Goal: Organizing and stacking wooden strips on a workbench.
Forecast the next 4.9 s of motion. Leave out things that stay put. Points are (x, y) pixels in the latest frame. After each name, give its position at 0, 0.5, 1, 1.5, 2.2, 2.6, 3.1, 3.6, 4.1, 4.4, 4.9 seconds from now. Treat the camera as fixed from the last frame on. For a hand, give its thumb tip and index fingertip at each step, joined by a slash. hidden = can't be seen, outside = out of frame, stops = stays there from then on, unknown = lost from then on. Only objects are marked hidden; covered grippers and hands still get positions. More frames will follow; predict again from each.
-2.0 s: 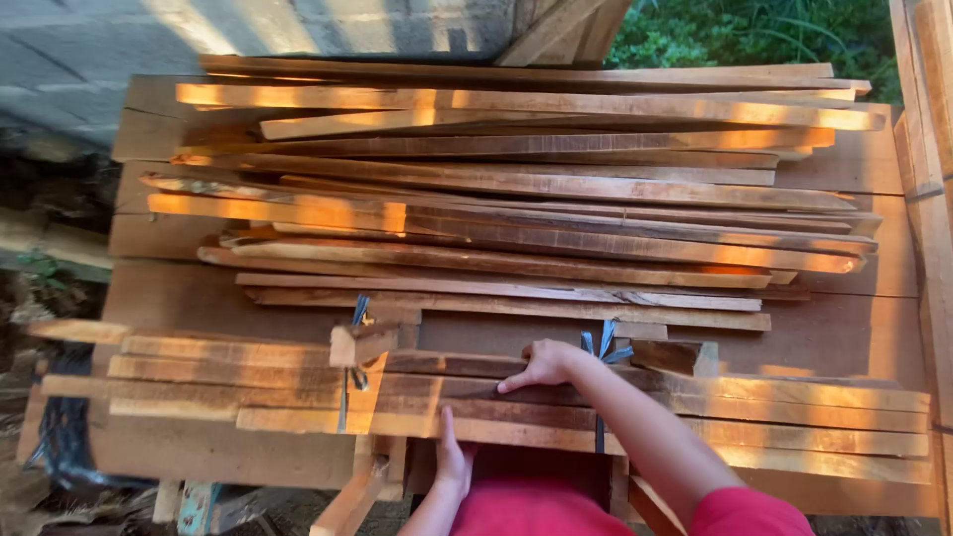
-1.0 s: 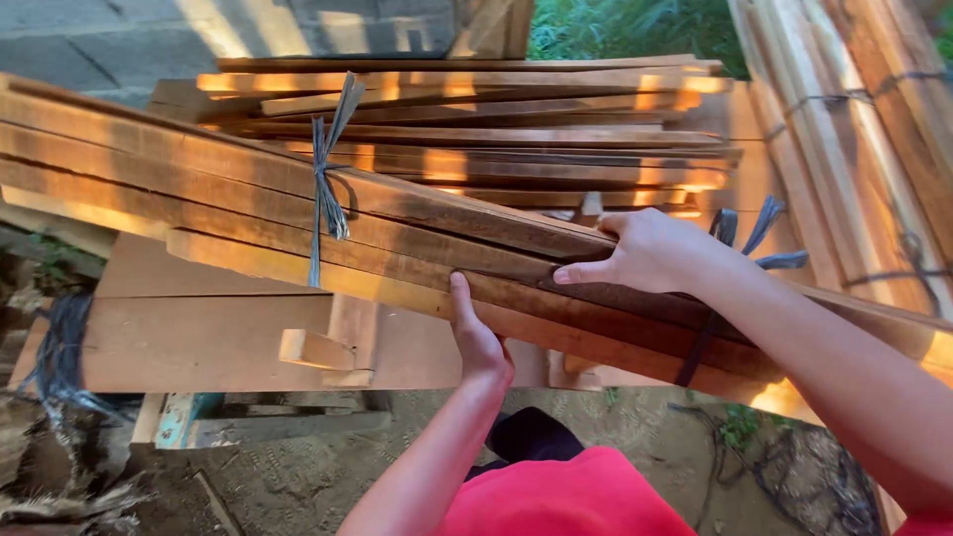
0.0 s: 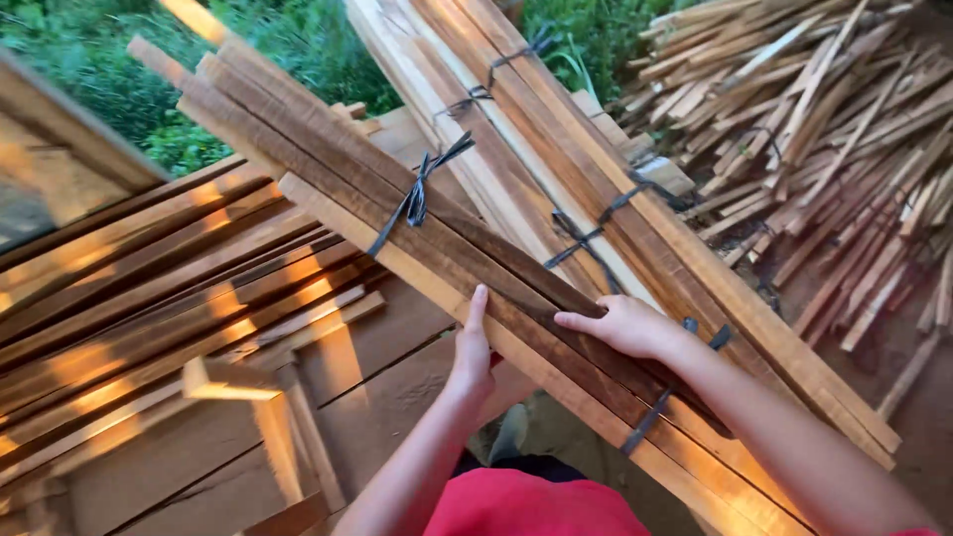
tied bundle of wooden strips: (514, 305) (531, 257) (513, 254) (516, 254) (516, 251) (512, 254) (514, 275) (532, 269) (532, 269) (527, 275) (512, 258)
left hand: (489, 275)/(483, 307) (510, 222)/(491, 251) (491, 226)/(450, 232) (470, 214)/(456, 232) (471, 212)/(460, 229) (466, 220)/(456, 235) (461, 224)/(451, 230) (497, 228)/(468, 236) (490, 235)/(470, 236) (486, 235)/(466, 238) (480, 239)/(457, 244)
right hand: (555, 324)/(589, 333) (570, 265)/(587, 295) (548, 261)/(561, 238) (509, 332)/(557, 267) (511, 319)/(548, 268) (507, 327)/(538, 279) (525, 416)/(589, 357) (535, 401)/(600, 336) (548, 401)/(593, 336) (542, 402)/(587, 341) (594, 225)/(620, 215)

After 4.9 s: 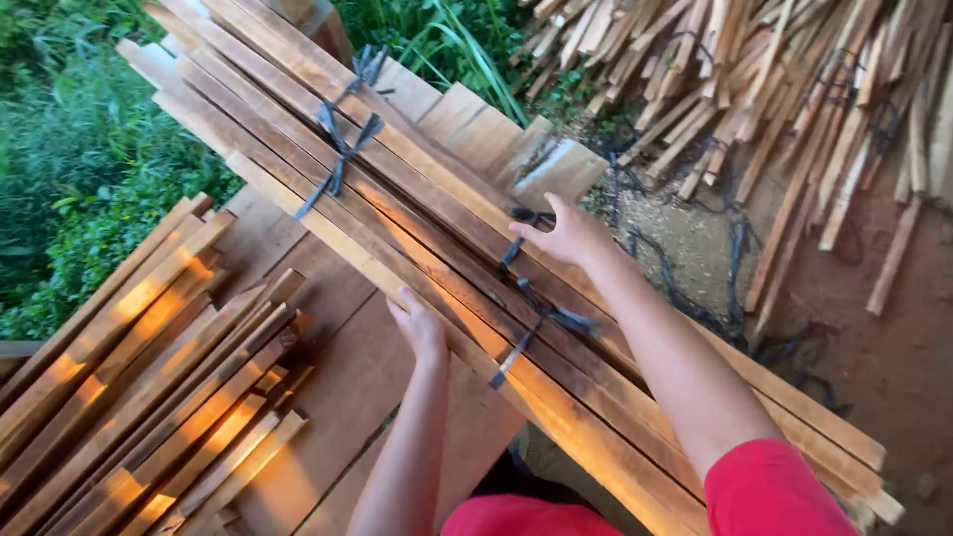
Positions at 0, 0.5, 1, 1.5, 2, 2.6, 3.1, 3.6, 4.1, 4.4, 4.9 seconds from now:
tied bundle of wooden strips: (447, 290) (450, 276) (458, 271) (453, 270) (470, 203) stops
left hand: (405, 286)/(392, 290) (409, 273)/(397, 276) (420, 272)/(405, 278) (416, 275)/(390, 273) (287, 386)/(261, 372) outside outside outside outside outside outside
right hand: (516, 232)/(550, 200) (500, 211)/(524, 219) (512, 212)/(539, 213) (492, 264)/(501, 227) (371, 360)/(368, 325) outside outside/(136, 534) (174, 513)/(194, 475) (163, 518)/(186, 487) outside/(158, 512) (107, 474)/(135, 435)

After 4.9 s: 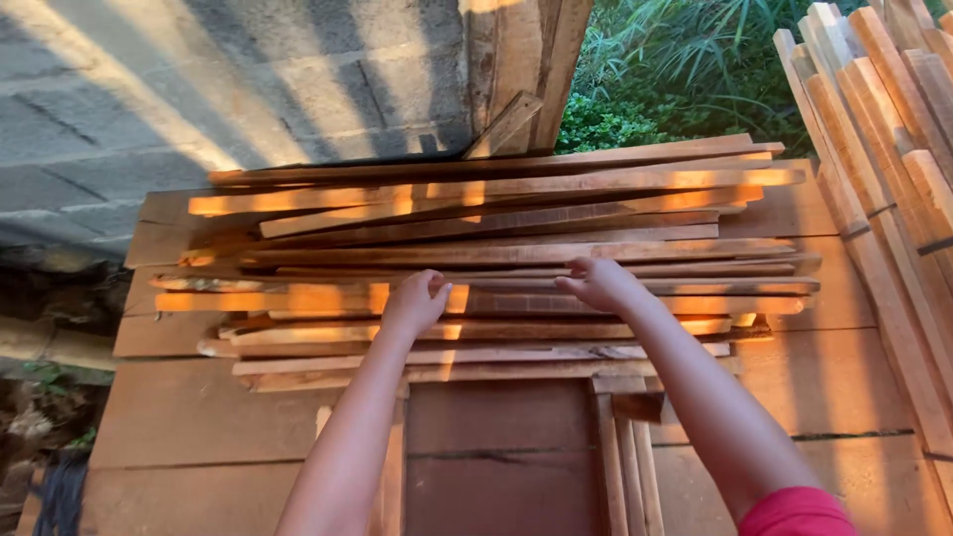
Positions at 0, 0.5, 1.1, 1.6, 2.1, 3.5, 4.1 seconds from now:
long light wooden strip: (499, 188) (508, 215) (501, 246) (486, 217) stops
shorter pale wooden strip: (506, 201) (526, 225) (520, 265) stops
long tan wooden strip: hidden hidden hidden hidden hidden (499, 190) (493, 223)
long reddish wooden strip: (496, 168) (496, 168) (496, 168) (496, 168) (499, 198) (513, 319) (513, 319)
long brown wooden strip: hidden (501, 170) (501, 170) (501, 170) (497, 188) (513, 335) (513, 335)
left hand: (447, 291)/(440, 282) (452, 237)/(438, 210) (432, 280)/(428, 257) (431, 219)/(418, 204) (427, 220)/(423, 212) (464, 211)/(442, 192) (447, 232)/(431, 223)
right hand: (558, 282)/(570, 269) (545, 228)/(556, 195) (562, 274)/(571, 257) (558, 213)/(564, 194) (569, 208)/(573, 186) (535, 220)/(556, 191) (556, 240)/(563, 224)

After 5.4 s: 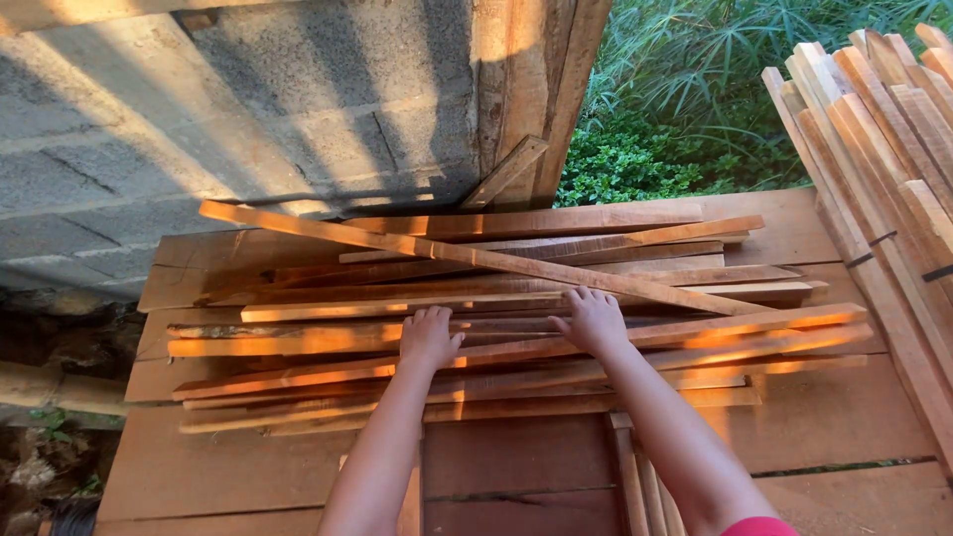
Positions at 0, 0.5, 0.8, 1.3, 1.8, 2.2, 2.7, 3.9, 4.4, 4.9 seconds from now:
long light wooden strip: (491, 261) (506, 273) (479, 286) (494, 384) outside (520, 515) (517, 473) outside outside outside
left hand: (458, 335)/(446, 315) (471, 303)/(456, 268) (463, 311)/(460, 291) (459, 389)/(449, 351) (506, 516)/(495, 473) (501, 501)/(498, 468) (494, 477)/(492, 459) outside outside outside
right hand: (553, 321)/(566, 298) (550, 303)/(552, 283) (556, 311)/(552, 291) (547, 385)/(550, 338) (558, 517)/(562, 471) (545, 506)/(542, 469) (532, 483)/(532, 454) outside outside outside

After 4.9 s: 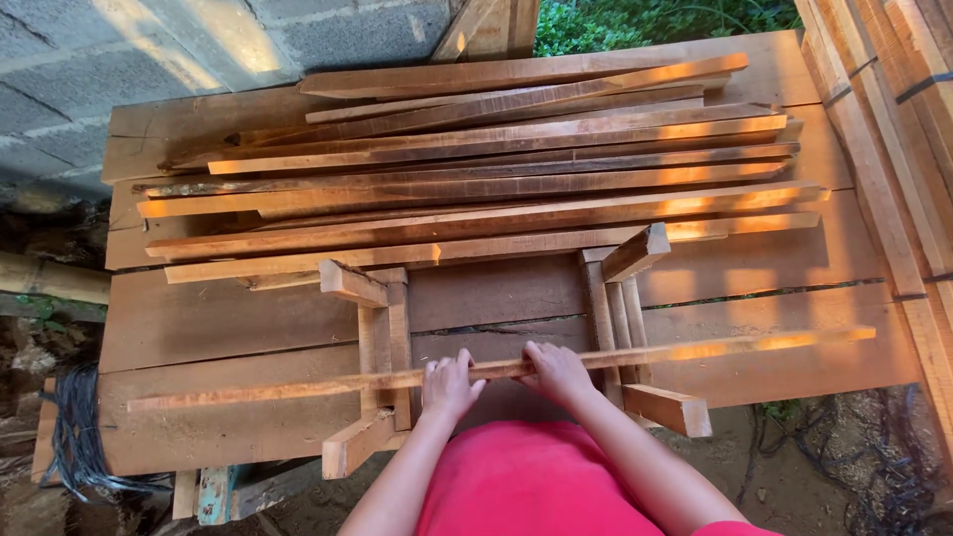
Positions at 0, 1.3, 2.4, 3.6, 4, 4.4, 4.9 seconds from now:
long light wooden strip: (503, 369) (507, 386) (510, 385) (508, 399) stops
long tan wooden strip: (494, 246) (494, 246) (494, 246) (486, 258) (488, 211) (500, 252) (510, 300)
left hand: (478, 386)/(466, 369) (479, 401)/(462, 386) (476, 396)/(462, 383) (437, 280)/(426, 252) (428, 231)/(421, 204) (437, 276)/(432, 250) (450, 323)/(450, 297)
right hand: (524, 381)/(530, 359) (523, 388)/(550, 383) (527, 392)/(548, 384) (522, 258)/(526, 236) (541, 222)/(544, 191) (581, 257)/(583, 225) (574, 311)/(571, 281)

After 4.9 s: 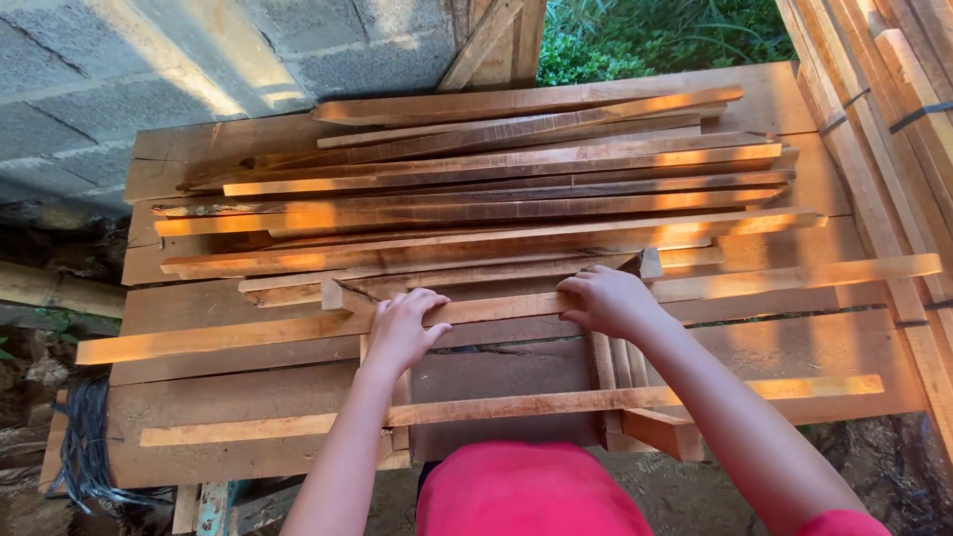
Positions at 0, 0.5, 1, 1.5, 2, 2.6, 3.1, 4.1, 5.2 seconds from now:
long tan wooden strip: (506, 308) (501, 323) (504, 324) (512, 357) (517, 388) (516, 389) (512, 380) stops
long reddish wooden strip: (494, 238) (494, 238) (494, 238) (494, 238) (494, 238) (494, 238) (494, 238) (499, 222) (492, 322)
left hand: (448, 330)/(449, 304) (454, 343)/(456, 324) (468, 342)/(458, 325) (469, 365)/(463, 357) (473, 395)/(464, 381) (475, 410)/(465, 386) (479, 408)/(458, 388) (441, 243)/(439, 220) (470, 338)/(472, 316)
right hand: (568, 319)/(565, 291) (549, 336)/(545, 314) (520, 327)/(532, 319) (525, 355)/(532, 350) (528, 383)/(536, 378) (528, 384)/(539, 380) (508, 335)/(517, 329) (545, 236)/(544, 202) (522, 331)/(524, 316)

